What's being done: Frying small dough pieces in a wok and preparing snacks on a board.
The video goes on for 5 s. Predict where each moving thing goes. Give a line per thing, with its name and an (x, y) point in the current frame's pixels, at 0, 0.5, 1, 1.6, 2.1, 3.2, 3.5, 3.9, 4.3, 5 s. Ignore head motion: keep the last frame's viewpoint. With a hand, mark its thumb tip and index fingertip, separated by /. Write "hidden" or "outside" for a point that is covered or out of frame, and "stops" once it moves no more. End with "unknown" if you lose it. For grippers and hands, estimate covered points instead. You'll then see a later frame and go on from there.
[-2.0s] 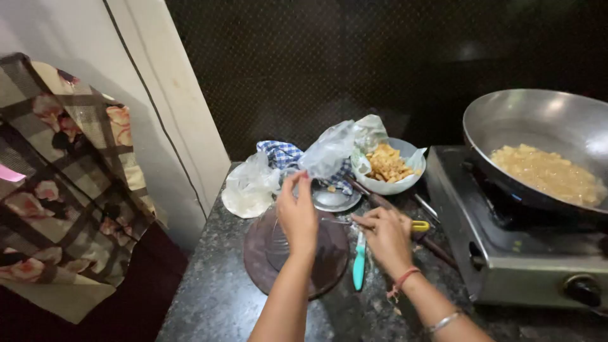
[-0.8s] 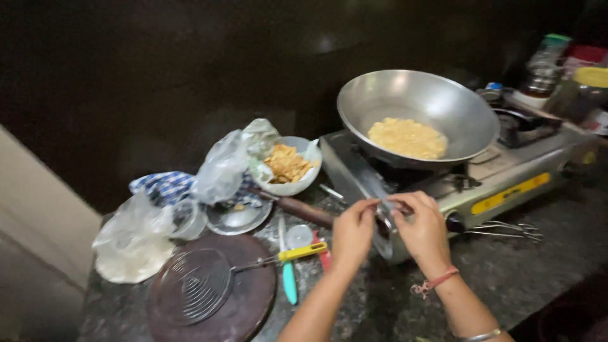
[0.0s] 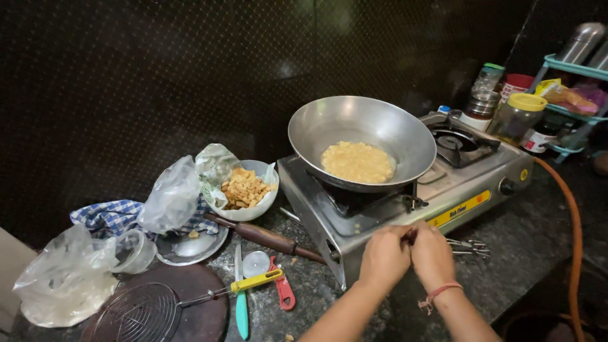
left hand: (404, 243)/(411, 229) (410, 243)/(413, 240) (407, 242)/(411, 238) (404, 242)/(410, 237) (401, 124)/(392, 102) (371, 118)/(352, 85) (394, 174)/(383, 152) (403, 242)/(407, 240) (402, 248)/(408, 243) (402, 247)/(409, 244)
right hand: (411, 236)/(414, 232) (413, 239)/(418, 237) (414, 240)/(418, 238) (414, 242)/(414, 235) (405, 131)/(399, 104) (373, 123)/(360, 88) (402, 176)/(391, 152) (415, 248)/(414, 239) (414, 245)/(415, 240) (415, 249)/(415, 245)

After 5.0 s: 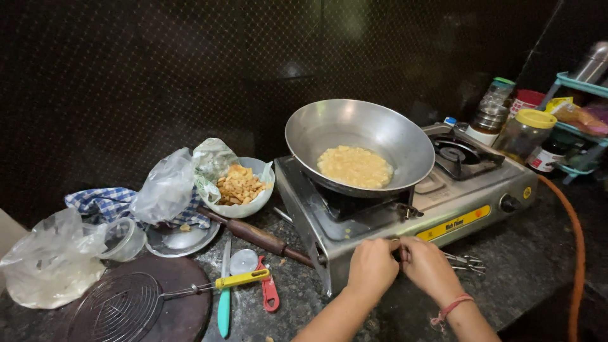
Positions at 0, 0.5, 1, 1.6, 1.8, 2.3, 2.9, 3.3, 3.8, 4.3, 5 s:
plastic bag of white flour: (54, 261) (54, 261) (54, 261) (54, 261) (54, 261) (54, 261) (54, 261) (54, 261) (1, 288) (29, 270) (54, 257)
left hand: (392, 254)/(399, 252) (403, 240)/(406, 236) (415, 86)/(419, 46) (381, 78)/(379, 46) (336, 89)/(337, 63) (187, 155)/(190, 130) (106, 284)/(97, 263) (65, 302)/(70, 291) (38, 294)/outside (30, 225)/(28, 233) outside
right hand: (406, 258)/(406, 253) (413, 252)/(415, 242) (415, 94)/(417, 56) (382, 85)/(378, 58) (344, 96)/(339, 71) (204, 160)/(196, 136) (179, 302)/(179, 264) outside/(178, 281) (185, 326)/(185, 280) (133, 280)/(135, 254) (151, 205)/(143, 201)

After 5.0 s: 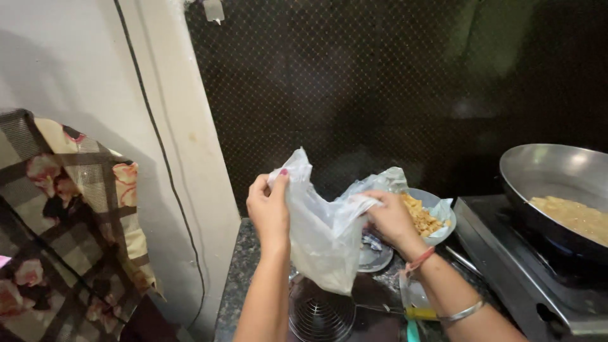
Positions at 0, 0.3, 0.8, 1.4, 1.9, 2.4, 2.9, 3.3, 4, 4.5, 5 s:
plastic bag of white flour: (323, 233) (337, 226) (361, 254) (382, 259) (370, 259) (385, 263) (358, 237) (359, 253) (363, 251) (368, 265) (377, 250)
left hand: (282, 173)/(284, 183) (275, 185)/(287, 182) (316, 191)/(328, 190) (387, 234)/(378, 208) (354, 211)/(359, 212) (373, 220)/(379, 208) (313, 212)/(318, 213) (363, 201)/(367, 202) (336, 219)/(356, 218) (360, 229)/(353, 225) (329, 225)/(315, 222)
right hand: (364, 207)/(354, 202) (404, 186)/(393, 188) (408, 181)/(388, 179) (386, 194)/(379, 193) (379, 217)/(372, 214) (391, 210)/(397, 201) (417, 216)/(426, 212) (364, 238)/(367, 220) (362, 229)/(365, 232) (367, 238)/(354, 239) (384, 225)/(368, 227)

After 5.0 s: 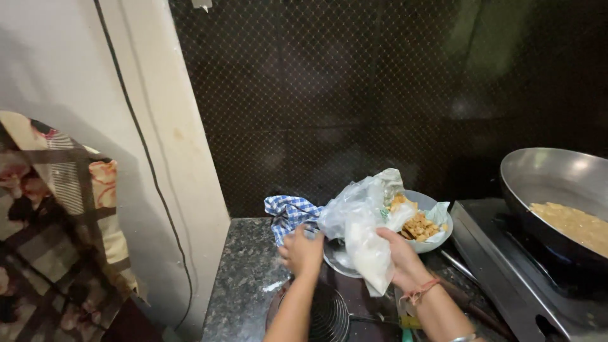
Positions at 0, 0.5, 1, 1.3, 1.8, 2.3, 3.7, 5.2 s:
plastic bag of white flour: (370, 255) (368, 227) (338, 222) (342, 227) (346, 235) (271, 224) (267, 235) (267, 235)
small clear plastic tub: (308, 236) (322, 236) (325, 232) (333, 234) (339, 240) (269, 232) (267, 244) (267, 244)
empty clear plastic bag: (351, 204) (351, 204) (351, 204) (351, 204) (351, 204) (351, 204) (360, 222) (241, 220)
blue and white checked cloth: (291, 212) (291, 212) (291, 212) (291, 212) (291, 212) (291, 212) (302, 211) (274, 147)
left hand: (321, 229)/(306, 226) (326, 254)/(312, 233) (338, 249)/(321, 211) (343, 254)/(329, 218) (348, 256)/(335, 226) (279, 242)/(258, 229) (333, 236)/(338, 220) (275, 142)/(244, 133)
right hand: (377, 230)/(361, 231) (377, 212)/(374, 204) (338, 227)/(340, 221) (345, 231)/(354, 222) (349, 235)/(342, 221) (359, 238)/(363, 223) (376, 237)/(372, 233) (259, 234)/(267, 219)

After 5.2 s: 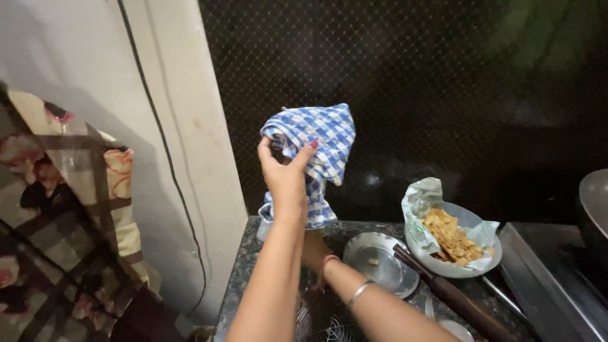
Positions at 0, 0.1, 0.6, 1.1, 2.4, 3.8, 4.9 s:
empty clear plastic bag: (265, 226) (265, 231) hidden hidden (406, 253) stops
blue and white checked cloth: (313, 152) (314, 154) (320, 152) (350, 169) outside outside outside
left hand: (314, 146)/(277, 131) (315, 149)/(281, 132) (321, 152)/(287, 132) (338, 171)/(301, 136) (490, 316)/(495, 293) (510, 274)/(508, 258) (416, 252)/(395, 258)
right hand: (283, 242)/(293, 225) (281, 246)/(290, 231) (315, 235)/(318, 225) (366, 233)/(363, 224) outside outside/(565, 276) outside

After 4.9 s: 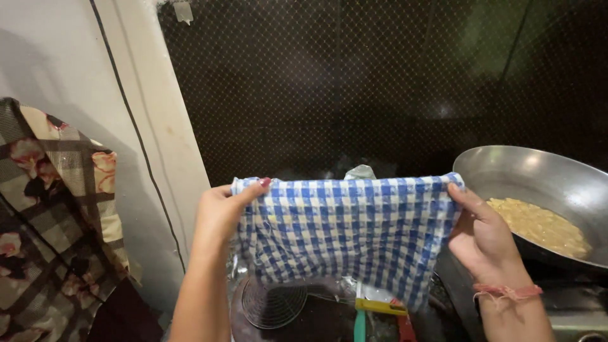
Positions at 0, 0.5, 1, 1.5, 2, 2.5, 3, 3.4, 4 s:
blue and white checked cloth: (347, 233) (350, 237) (351, 232) (340, 227) (325, 197) (298, 219) (285, 192) (283, 199) (283, 199)
left hand: (267, 187)/(264, 196) (221, 177)/(226, 188) (202, 185)/(215, 182) (340, 211)/(330, 183) (309, 218)/(316, 212) (288, 193)/(288, 188) (284, 191)/(257, 180) (289, 215)/(284, 196) (295, 227)/(292, 217)
right hand: (455, 186)/(443, 185) (470, 182)/(467, 170) (444, 185)/(461, 149) (342, 236)/(356, 165) (340, 167)/(353, 126) (336, 215)/(334, 200) (302, 196)/(304, 174) (309, 225)/(311, 203) (337, 292)/(335, 282)

